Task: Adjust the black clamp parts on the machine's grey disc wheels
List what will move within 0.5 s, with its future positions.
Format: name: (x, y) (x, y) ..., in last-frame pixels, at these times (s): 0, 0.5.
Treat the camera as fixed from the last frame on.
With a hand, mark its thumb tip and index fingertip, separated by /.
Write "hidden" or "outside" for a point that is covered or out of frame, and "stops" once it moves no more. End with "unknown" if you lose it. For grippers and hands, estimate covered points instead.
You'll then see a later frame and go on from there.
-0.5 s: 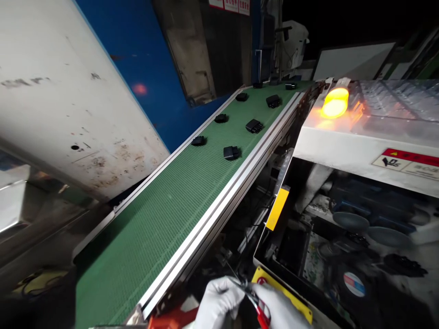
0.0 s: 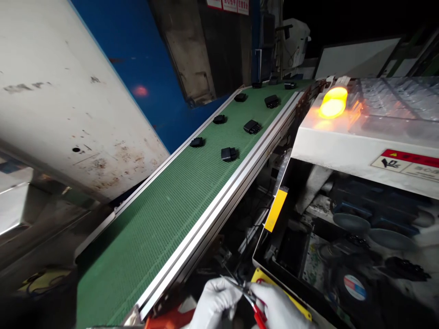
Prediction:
left hand: (243, 287)/(241, 298) (244, 296)/(237, 292)

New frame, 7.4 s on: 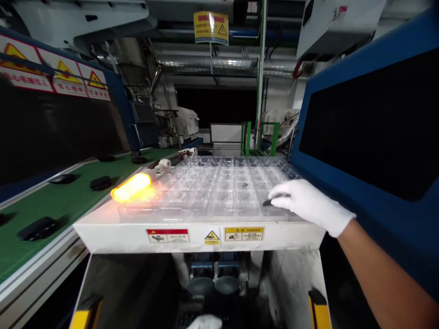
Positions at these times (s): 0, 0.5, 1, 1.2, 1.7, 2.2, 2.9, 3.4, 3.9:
right hand: (275, 193)/(268, 194) (279, 191)/(275, 201) (248, 291)/(247, 307) (247, 274)/(240, 294) (249, 281)/(239, 296) (242, 280)/(241, 290) (248, 276)/(246, 296) (243, 276)/(242, 290) (239, 288)/(250, 306)

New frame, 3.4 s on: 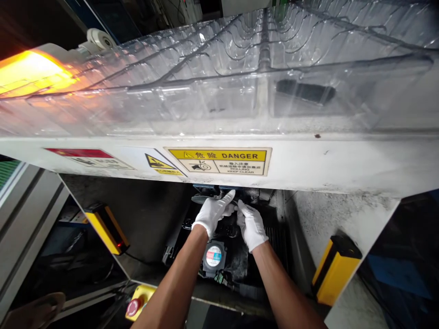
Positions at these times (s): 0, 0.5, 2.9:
left hand: (237, 192)/(234, 208) (232, 211)/(229, 213) unknown
right hand: (239, 201)/(238, 210) (233, 210)/(244, 224) (234, 200)/(235, 207)

